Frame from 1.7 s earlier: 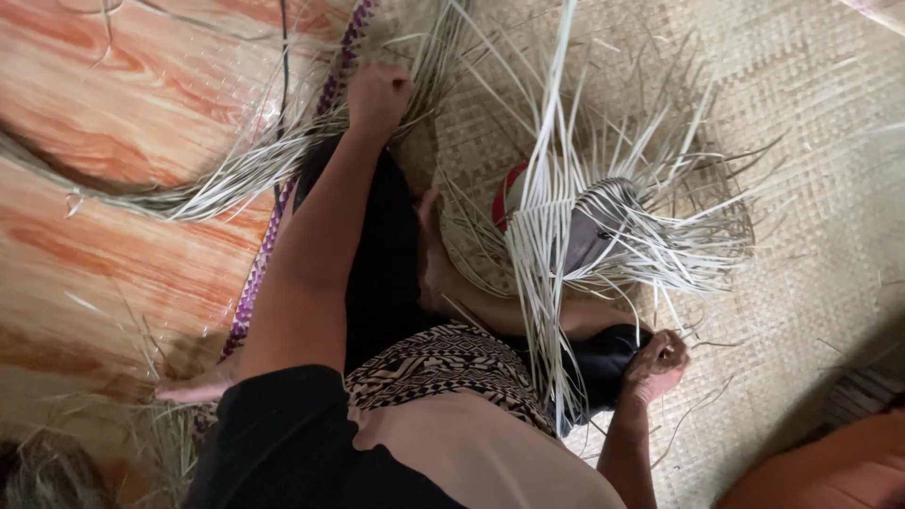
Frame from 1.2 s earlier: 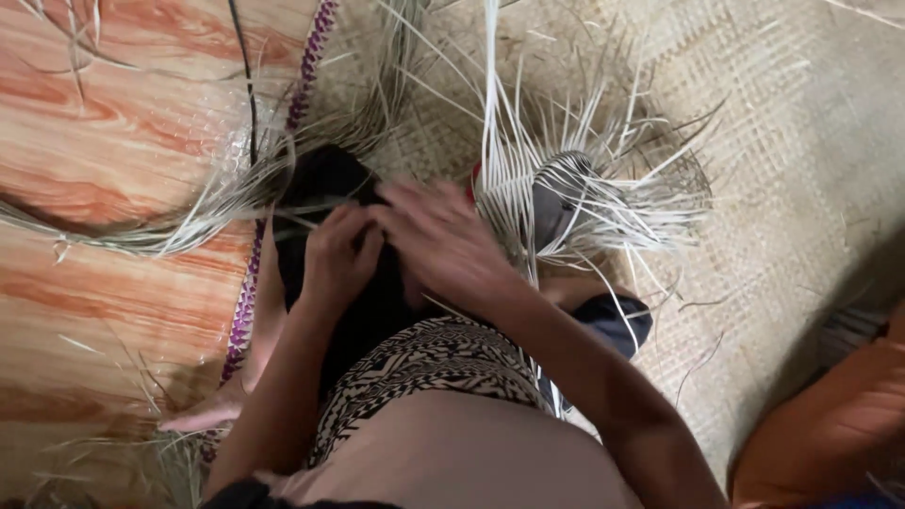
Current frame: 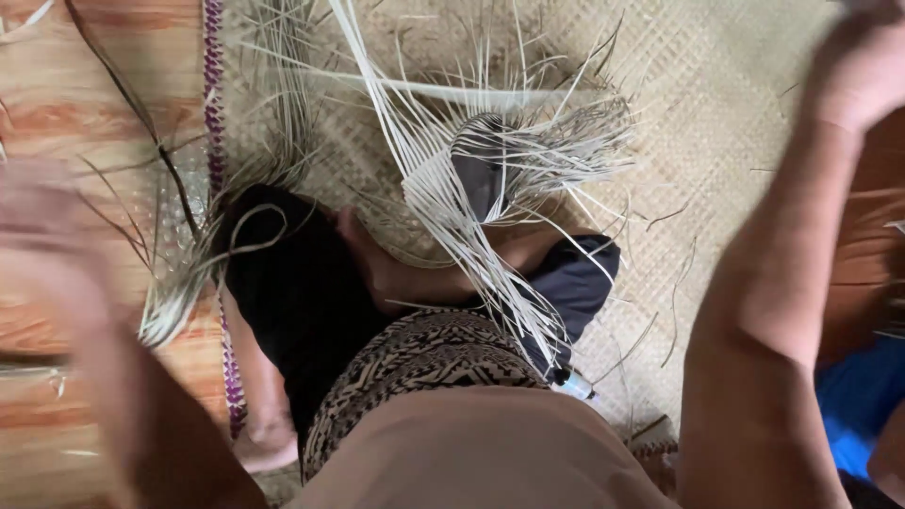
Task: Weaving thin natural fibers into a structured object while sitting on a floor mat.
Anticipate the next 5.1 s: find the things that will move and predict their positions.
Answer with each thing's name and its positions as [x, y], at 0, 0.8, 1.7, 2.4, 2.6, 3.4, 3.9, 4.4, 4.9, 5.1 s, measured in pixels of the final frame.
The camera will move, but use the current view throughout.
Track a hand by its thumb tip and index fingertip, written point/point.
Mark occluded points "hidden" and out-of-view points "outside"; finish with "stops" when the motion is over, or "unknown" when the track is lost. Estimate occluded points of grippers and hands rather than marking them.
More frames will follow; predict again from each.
single pale fiber strip: [452, 95] [440, 163] [350, 161] [600, 225] [628, 235] [553, 177] [538, 196] [555, 188] [540, 171] [495, 194]
left hand: [63, 208]/[79, 183] [328, 199]/[332, 197] [146, 174]/[161, 173] [439, 220]/[442, 231] [481, 217]/[482, 200] [460, 194]/[457, 191] [538, 202]/[536, 180] [559, 188]/[548, 185] [184, 172]/[170, 130] [491, 219]/[500, 174]
right hand: [867, 12]/[859, 20] [400, 185]/[383, 207] outside/[880, 144] [477, 219]/[466, 214] [510, 209]/[501, 221] [600, 165]/[590, 156] [573, 193]/[548, 186] [583, 193]/[569, 205] [653, 183]/[644, 178] [560, 210]/[543, 207]

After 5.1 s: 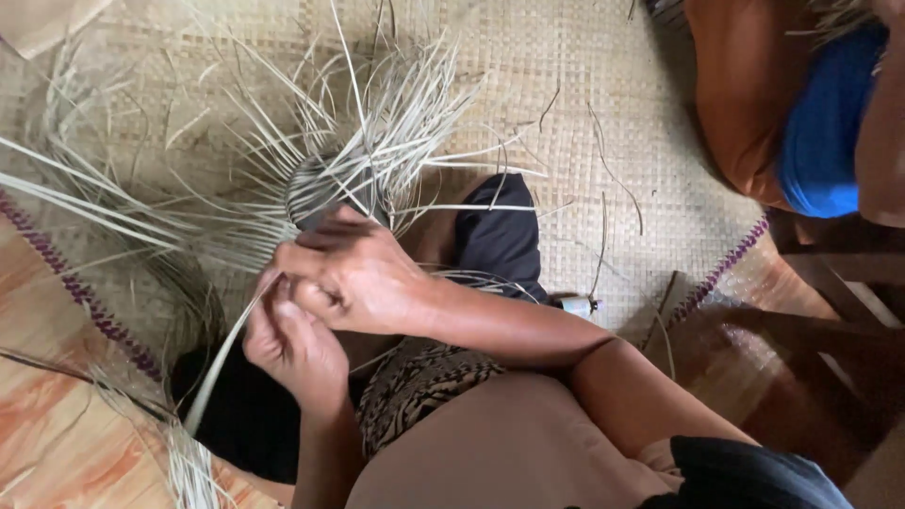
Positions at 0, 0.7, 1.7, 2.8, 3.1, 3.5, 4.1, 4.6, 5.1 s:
single pale fiber strip: [257, 294] [264, 331] [321, 306] [252, 317] [244, 319] [168, 336] [228, 330] [244, 309] [341, 292]
left hand: [299, 299]/[266, 263] [290, 312]/[285, 306] [174, 374]/[171, 369] [202, 353]/[229, 344] [140, 401]/[182, 384] [20, 456]/[51, 432] [261, 313]/[268, 311] [92, 395]/[111, 383] [350, 303]/[341, 285]
right hand: [309, 271]/[298, 277] [294, 306]/[291, 322] [469, 177]/[454, 167] [287, 308]/[273, 319] [302, 273]/[293, 275] [331, 241]/[329, 249] [298, 305]/[295, 303] [378, 234]/[380, 230] [356, 304]/[365, 301]

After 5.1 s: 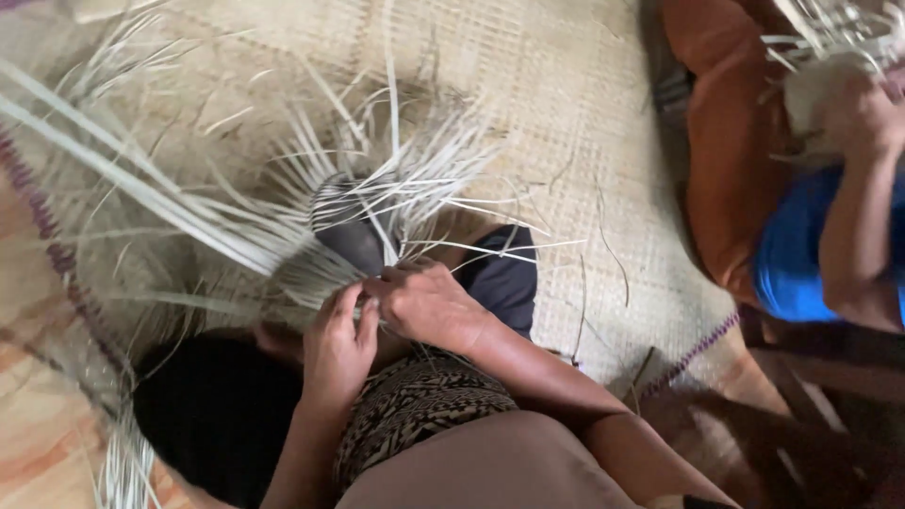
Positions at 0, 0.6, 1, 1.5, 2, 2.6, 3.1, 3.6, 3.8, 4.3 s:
single pale fiber strip: [365, 290] [403, 266] [336, 221] [328, 325] [380, 259] [348, 260] [421, 216] [342, 247] [332, 182] [301, 318]
left hand: [372, 302]/[366, 282] [384, 313]/[391, 317] [212, 373]/[230, 368] [331, 314]/[345, 305] [338, 322]/[353, 325] [326, 276]/[331, 270] [210, 299]/[219, 287] outside [147, 356]/[147, 364] [282, 332]/[289, 337]
right hand: [378, 303]/[385, 302] [446, 217]/[436, 219] [536, 153]/[533, 148] [351, 300]/[334, 293] [483, 124]/[480, 131] [322, 277]/[315, 279] [482, 188]/[475, 219] [664, 113]/[656, 115] [545, 153]/[502, 121] [321, 311]/[318, 314]

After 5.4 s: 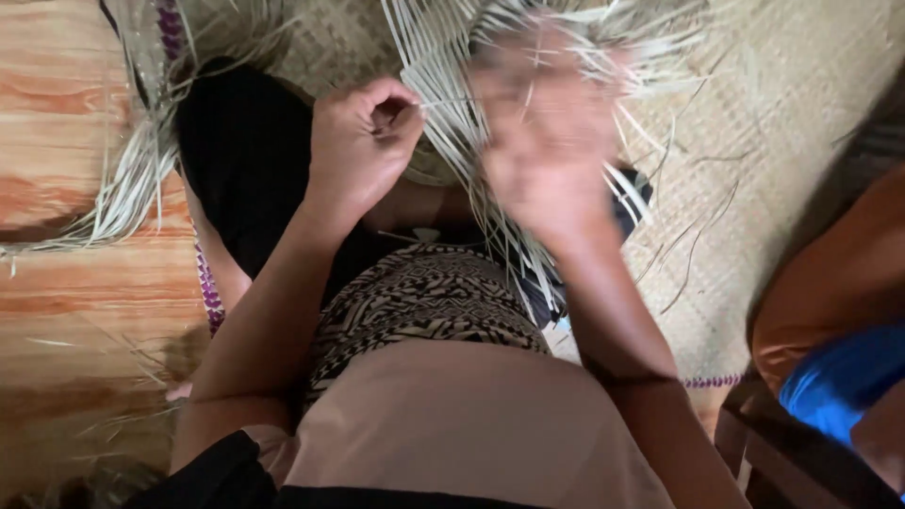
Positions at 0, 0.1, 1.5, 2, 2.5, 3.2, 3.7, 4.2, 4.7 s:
single pale fiber strip: [445, 102] [432, 117] [557, 99] [598, 39] [549, 44] [586, 53] outside [424, 10] [408, 52]
left hand: [411, 111]/[421, 112] [423, 120]/[430, 123] [511, 97]/[505, 99] [174, 9]/[208, 8] [548, 89]/[565, 72] [568, 105]/[576, 95] [469, 24]/outside [459, 48]/[468, 19] [152, 83]/[156, 71]
right hand: [502, 117]/[496, 64] [448, 112]/[436, 88] [604, 95]/[603, 95] [641, 85]/[634, 85] [555, 127]/[551, 115] [607, 27]/[608, 31] [683, 156]/[686, 159] [524, 77]/[518, 61] [490, 45]/[480, 39]

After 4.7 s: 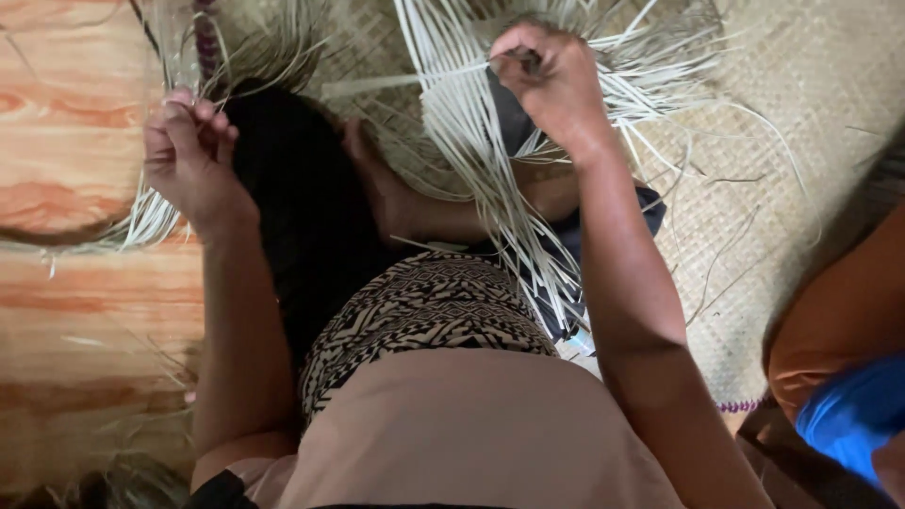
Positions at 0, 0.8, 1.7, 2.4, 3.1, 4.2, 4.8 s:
single pale fiber strip: [424, 76] [417, 94] [386, 118] [421, 90] [490, 60] [486, 59] [482, 66]
left hand: [192, 108]/[195, 97] [395, 114]/[397, 114] [350, 153]/[351, 152] [405, 103]/[410, 89] [408, 106]/[408, 99] [419, 103]/[420, 99] [422, 98]/[419, 96]
right hand: [502, 69]/[492, 64] [446, 86]/[440, 83] [444, 83]/[440, 82] [439, 84]/[431, 84] outside [477, 105]/[497, 108] [469, 114]/[500, 104]

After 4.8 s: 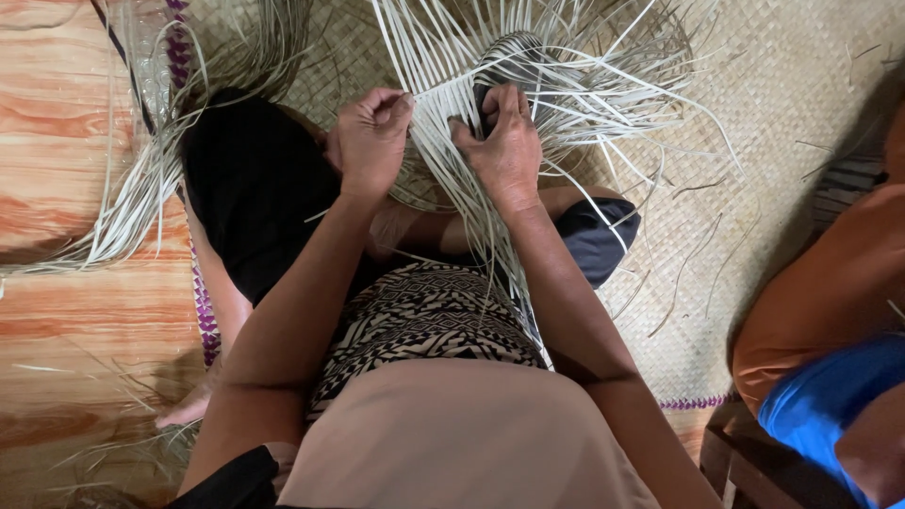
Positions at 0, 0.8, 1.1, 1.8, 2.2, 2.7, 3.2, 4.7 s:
partly woven fiber piece: [441, 110] [435, 129] [439, 137] [453, 129] [457, 133] [461, 134] [461, 133] [472, 135]
left hand: [413, 103]/[410, 101] [407, 115]/[412, 106] [410, 109]/[415, 110] [418, 116]/[423, 96] [422, 116]/[426, 104] [422, 113]/[426, 108] [423, 113]/[430, 99] [437, 103]/[434, 105]
right hand: [458, 120]/[490, 111] [410, 93]/[421, 94] [420, 125]/[416, 125] [440, 108]/[439, 109] [438, 110]/[436, 101] [431, 85]/[431, 86] [444, 104]/[446, 105] [439, 48]/[429, 51]

